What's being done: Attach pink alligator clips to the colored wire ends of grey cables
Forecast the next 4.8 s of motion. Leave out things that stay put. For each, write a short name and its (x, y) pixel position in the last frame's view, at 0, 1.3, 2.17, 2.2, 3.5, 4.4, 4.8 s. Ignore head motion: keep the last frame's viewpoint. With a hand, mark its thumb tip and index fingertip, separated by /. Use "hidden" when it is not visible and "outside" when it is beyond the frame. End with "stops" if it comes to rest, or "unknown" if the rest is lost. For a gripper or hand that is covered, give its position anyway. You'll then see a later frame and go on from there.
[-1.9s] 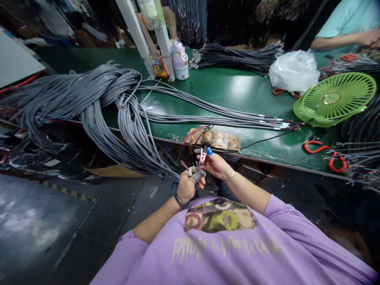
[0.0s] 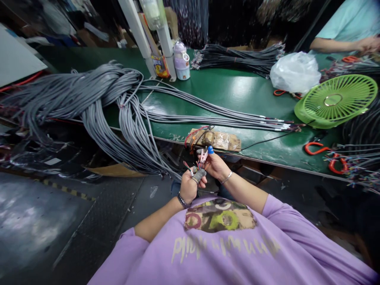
grey cable with colored wire ends: (197, 169) (196, 168) (197, 171) (197, 171) (196, 168) (198, 177) (199, 176)
left hand: (204, 170)/(203, 174) (201, 170)/(200, 173) (201, 173)/(201, 177) (200, 172)/(200, 176) (202, 169)/(201, 173) (205, 183)/(206, 182) (206, 180)/(201, 181)
right hand: (208, 145)/(201, 153) (210, 147)/(202, 155) (202, 168)/(204, 171) (202, 167)/(205, 170) (209, 144)/(200, 153) (198, 176)/(200, 174) (203, 175)/(202, 176)

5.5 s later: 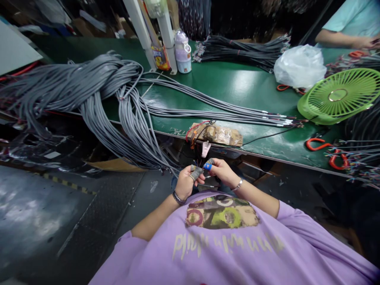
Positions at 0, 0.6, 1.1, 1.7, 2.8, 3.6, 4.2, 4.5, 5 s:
right hand: (204, 166)/(206, 168) (211, 145)/(204, 154) (204, 167)/(202, 165) (207, 157)/(207, 161) (211, 139)/(202, 148) (211, 142)/(203, 152) (212, 139)/(202, 147) (209, 142)/(203, 148) (209, 140)/(202, 147)

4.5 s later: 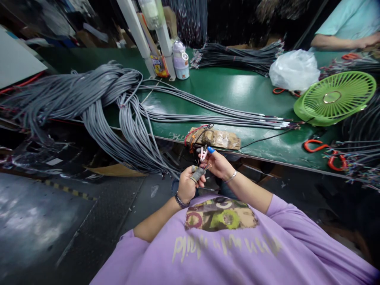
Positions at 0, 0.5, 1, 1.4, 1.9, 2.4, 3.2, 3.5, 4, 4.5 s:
right hand: (207, 146)/(202, 152) (208, 144)/(201, 151) (206, 148)/(201, 154) (208, 147)/(201, 154) (207, 143)/(201, 151) (203, 169)/(203, 168) (203, 169)/(205, 170) (202, 172)/(205, 172) (207, 146)/(202, 157) (199, 171)/(201, 171)

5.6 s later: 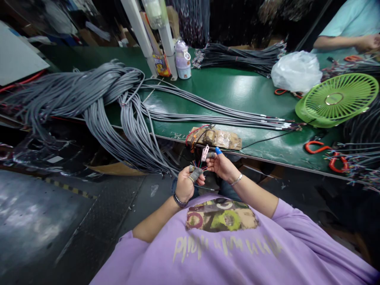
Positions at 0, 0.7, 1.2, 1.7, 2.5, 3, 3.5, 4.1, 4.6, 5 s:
right hand: (213, 147)/(206, 157) (211, 144)/(203, 154) (203, 168)/(204, 168) (211, 145)/(206, 157) (210, 144)/(204, 151) (206, 149)/(203, 153) (201, 169)/(204, 169) (205, 163)/(205, 166) (206, 150)/(207, 158) (208, 143)/(202, 151)

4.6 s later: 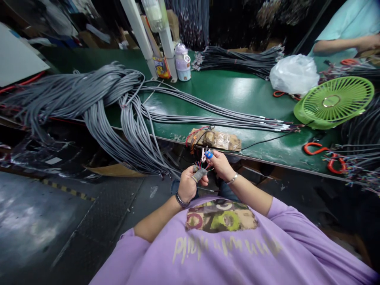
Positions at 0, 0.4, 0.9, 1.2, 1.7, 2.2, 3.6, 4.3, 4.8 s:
right hand: (206, 151)/(206, 159) (208, 144)/(202, 153) (210, 145)/(201, 153) (207, 147)/(202, 155) (206, 147)/(202, 153) (206, 167)/(205, 168) (211, 152)/(207, 159) (210, 144)/(202, 153) (201, 170)/(202, 170)

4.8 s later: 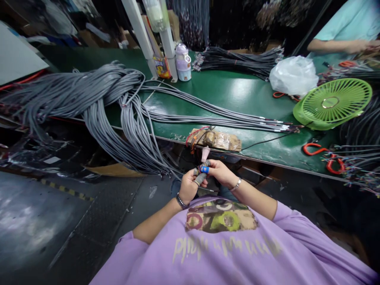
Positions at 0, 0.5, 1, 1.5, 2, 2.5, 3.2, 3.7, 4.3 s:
left hand: (205, 174)/(204, 176) (200, 171)/(200, 174) (203, 165)/(202, 168) (204, 166)/(203, 169) (200, 169)/(200, 172) (202, 173)/(201, 176) (201, 172)/(200, 177) (200, 172)/(199, 176) (202, 166)/(201, 169)
right hand: (202, 170)/(203, 170) (208, 156)/(207, 162) (211, 148)/(204, 157) (210, 143)/(202, 153) (211, 158)/(206, 164) (203, 171)/(203, 171) (203, 172)/(204, 172) (204, 166)/(205, 169) (206, 150)/(205, 157)

